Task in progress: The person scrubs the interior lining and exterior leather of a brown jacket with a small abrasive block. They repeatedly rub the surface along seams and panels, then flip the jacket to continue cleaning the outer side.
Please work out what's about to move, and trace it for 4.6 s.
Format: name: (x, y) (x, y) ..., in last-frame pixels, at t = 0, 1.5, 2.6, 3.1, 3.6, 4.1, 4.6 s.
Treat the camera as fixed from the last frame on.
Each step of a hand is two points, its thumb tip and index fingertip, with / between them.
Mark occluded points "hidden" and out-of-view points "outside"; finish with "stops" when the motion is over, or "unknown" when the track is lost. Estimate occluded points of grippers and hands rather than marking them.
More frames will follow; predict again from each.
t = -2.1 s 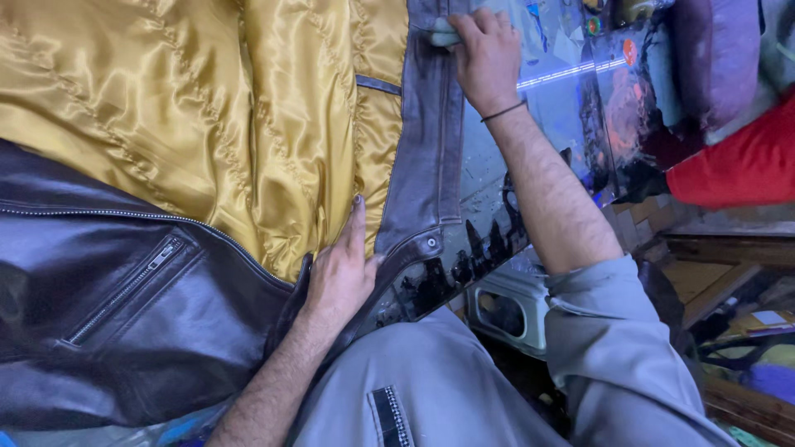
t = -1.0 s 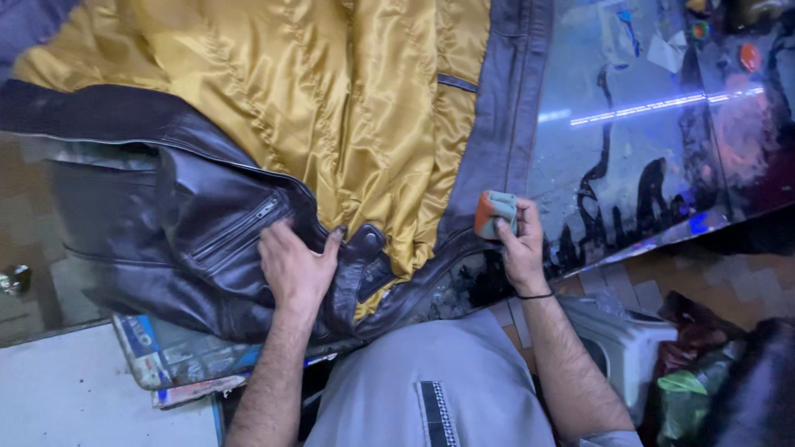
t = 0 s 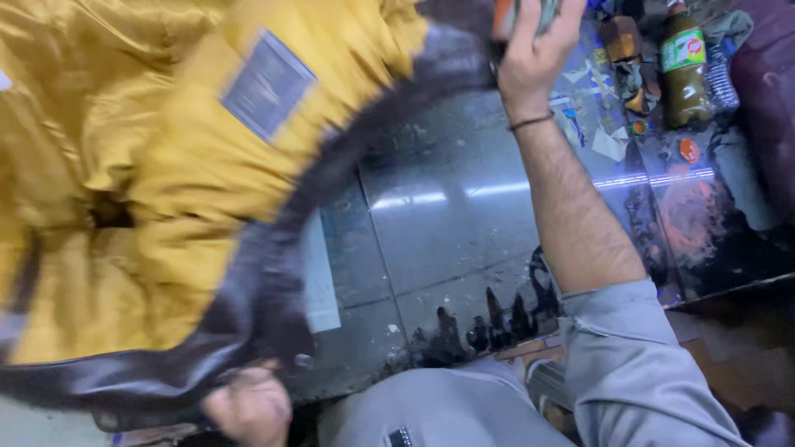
brown leather jacket with gold lining: (161, 161) (335, 187) (368, 211) (368, 211) (368, 211) (368, 211) (364, 218)
small grey-green and orange abrasive block: (522, 15) (481, 86) (534, 154) (524, 175) (495, 193) (509, 160) (508, 173)
left hand: (209, 367)/(200, 351) (423, 363)/(412, 362) (467, 213)/(474, 195) (463, 210)/(468, 181) (474, 211)/(460, 168) (471, 209)/(456, 169) (442, 182)/(431, 151)
right hand: (536, 16)/(545, 6) (488, 78)/(482, 70) (535, 155)/(540, 143) (517, 188)/(522, 170) (500, 206)/(501, 184) (518, 157)/(524, 145) (503, 188)/(510, 173)

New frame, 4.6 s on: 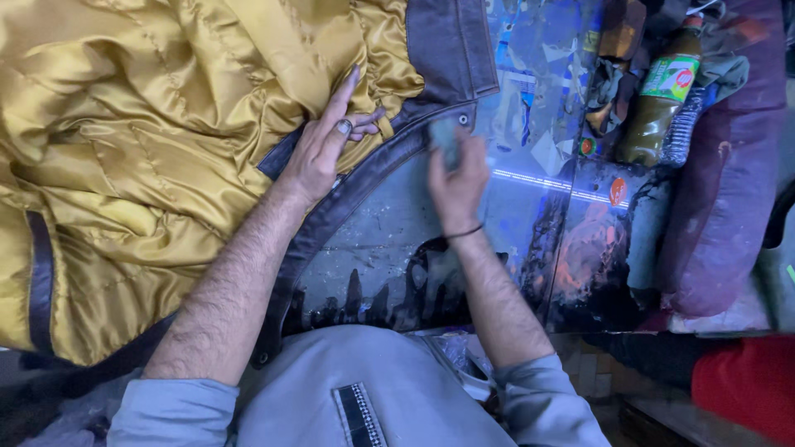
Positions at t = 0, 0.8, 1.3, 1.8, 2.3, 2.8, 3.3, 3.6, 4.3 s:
brown leather jacket with gold lining: (193, 137) (146, 143) (104, 175) (83, 188) (17, 163) outside stops
small grey-green and orange abrasive block: (443, 140) (405, 182) (307, 275) (307, 260) (308, 290) (248, 246) (201, 313) (218, 346) (298, 333)
left hand: (348, 123)/(355, 73) (312, 270)/(304, 235) (293, 297)/(261, 252) (242, 340)/(242, 310) (171, 279)/(192, 252) (177, 274)/(194, 247) (185, 271)/(198, 244) (192, 271)/(204, 244) (175, 280)/(186, 258)
right hand: (431, 157)/(445, 141) (389, 196)/(399, 180) (335, 254)/(332, 234) (304, 289)/(296, 265) (297, 298)/(301, 279) (243, 263)/(236, 241) (221, 339)/(194, 318) (232, 361)/(208, 342) (306, 344)/(297, 323)

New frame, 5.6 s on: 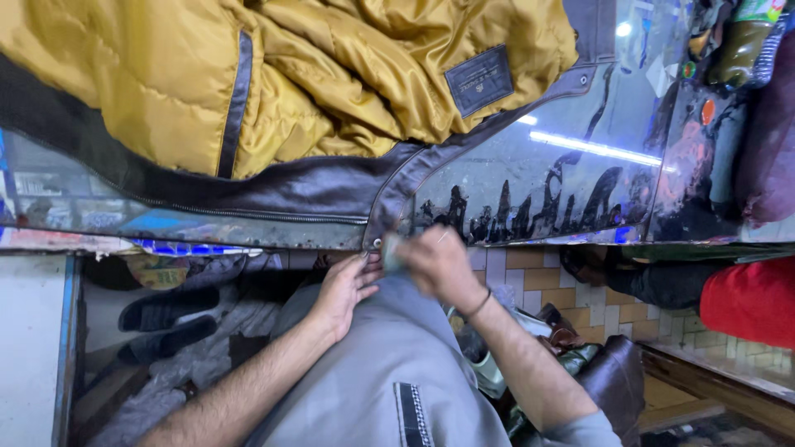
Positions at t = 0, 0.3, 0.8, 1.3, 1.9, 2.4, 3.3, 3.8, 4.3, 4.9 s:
brown leather jacket with gold lining: (298, 68) (298, 68) (308, 50) (344, 40) (340, 34) (340, 34) (340, 34) outside (352, 7) (369, 7)
small grey-green and orange abrasive block: (395, 252) (436, 248) (494, 156) (527, 158) (517, 122) (589, 104) (604, 93) (515, 163) (502, 160) (505, 151)
left hand: (362, 254)/(377, 257) (368, 255)/(378, 261) (353, 253)/(357, 263) (384, 246)/(380, 241) (458, 119)/(488, 84) (476, 116)/(482, 77) (441, 93)/(446, 66) (446, 123)/(448, 103) (451, 143)/(471, 114) (446, 136)/(482, 107)
right hand: (417, 268)/(402, 249) (440, 261)/(441, 240) (489, 171)/(486, 158) (537, 176)/(546, 153) (509, 147)/(520, 121) (567, 112)/(586, 92) (590, 98)/(604, 88) (521, 163)/(520, 149) (498, 163)/(508, 152) (499, 157)/(517, 146)

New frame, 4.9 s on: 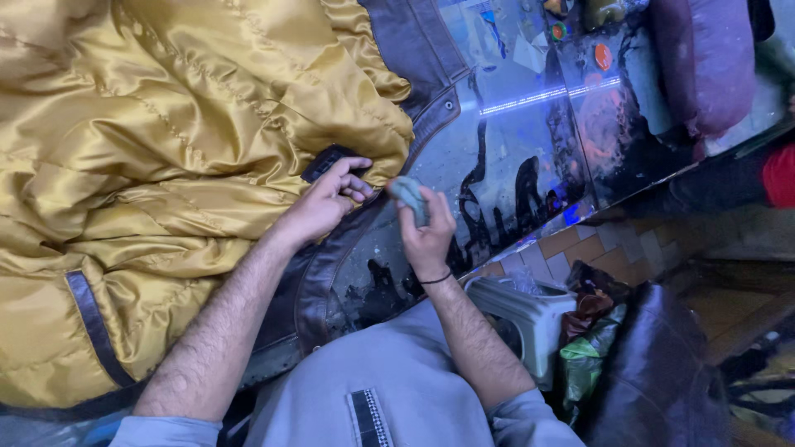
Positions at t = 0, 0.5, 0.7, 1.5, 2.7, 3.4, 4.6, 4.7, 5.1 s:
brown leather jacket with gold lining: (193, 161) (193, 161) (193, 161) (193, 161) (182, 119) (205, 4) (254, 104) (255, 93) (249, 88)
small grey-green and orange abrasive block: (407, 197) (377, 218) (358, 240) (356, 233) (505, 194) (496, 198) (434, 7) (432, 5) (430, 1)
left hand: (351, 206)/(371, 164) (348, 175)/(370, 166) (346, 177)/(369, 168) (341, 175)/(363, 169) (373, 138)/(370, 94) outside (121, 328)/(102, 337) (151, 321)/(141, 327) (139, 226)/(137, 247)
right hand: (405, 204)/(416, 189) (376, 243)/(376, 221) (370, 247)/(369, 226) (369, 248)/(368, 228) (508, 191)/(517, 185) (496, 199)/(509, 192) outside outside outside

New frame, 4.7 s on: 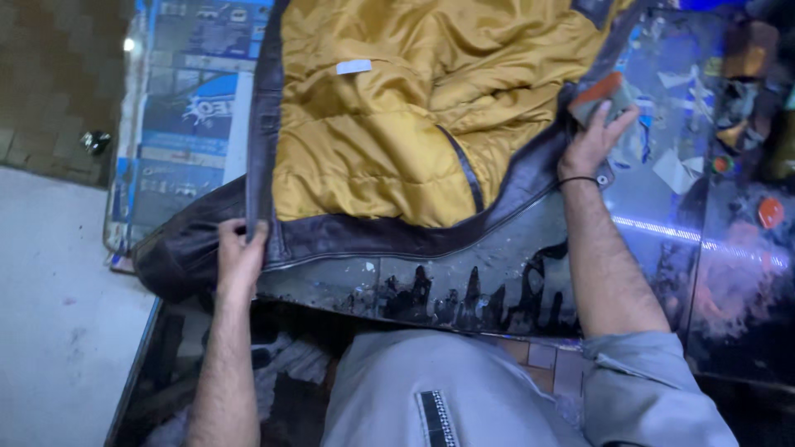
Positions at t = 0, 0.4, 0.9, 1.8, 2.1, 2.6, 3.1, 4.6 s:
brown leather jacket with gold lining: (416, 106) (413, 100) (381, 142) (390, 160) stops
small grey-green and orange abrasive block: (601, 99) (601, 96) (623, 114) (585, 143) (585, 105) (573, 127) (532, 186) (426, 294)
left hand: (262, 223)/(254, 224) (295, 158)/(285, 170) (219, 299)/(206, 317) (551, 185)/(532, 129) (557, 192)/(530, 120) (518, 214)/(504, 150) (489, 240)/(502, 198) (420, 314)/(408, 260)
right hand: (616, 88)/(644, 80) (615, 86)/(645, 81) (639, 113)/(645, 103) (586, 141)/(595, 129) (573, 121)/(582, 104) (558, 150)/(563, 132) (538, 186)/(540, 167) (447, 287)/(447, 265)

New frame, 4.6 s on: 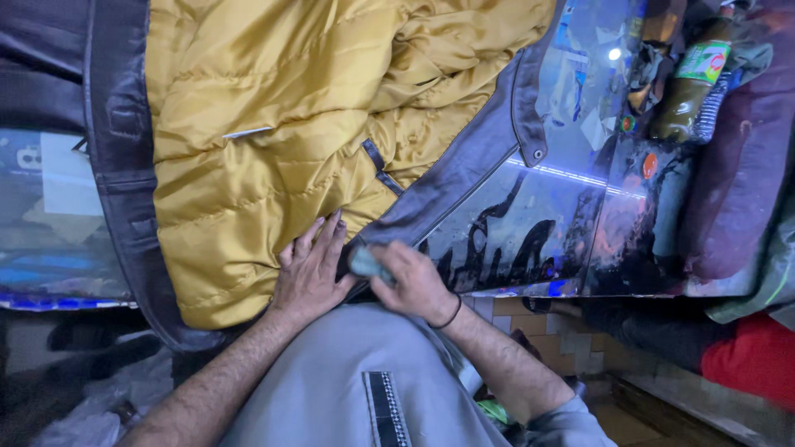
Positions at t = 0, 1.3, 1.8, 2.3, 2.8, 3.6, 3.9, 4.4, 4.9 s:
brown leather jacket with gold lining: (323, 112) (323, 112) (323, 112) (323, 112) (323, 112) (323, 112) (323, 112) (326, 88) (296, 27)
small grey-green and orange abrasive block: (368, 262) (373, 270) (423, 232) (526, 167) (429, 256) (518, 95) (431, 226) (387, 263) (404, 286)
left hand: (357, 280)/(341, 224) (351, 284)/(334, 223) (351, 286)/(330, 224) (351, 285)/(329, 225) (351, 284)/(329, 227) (350, 279)/(328, 232) (350, 279)/(331, 229) (397, 208)/(410, 184) (457, 54)/(460, 8)
right hand: (390, 252)/(390, 229) (386, 289)/(376, 259) (428, 254)/(427, 228) (509, 179)/(520, 162) (446, 256)/(445, 226) (516, 101)/(528, 89) (443, 215)/(447, 195) (401, 258)/(400, 229) (411, 297)/(411, 276)

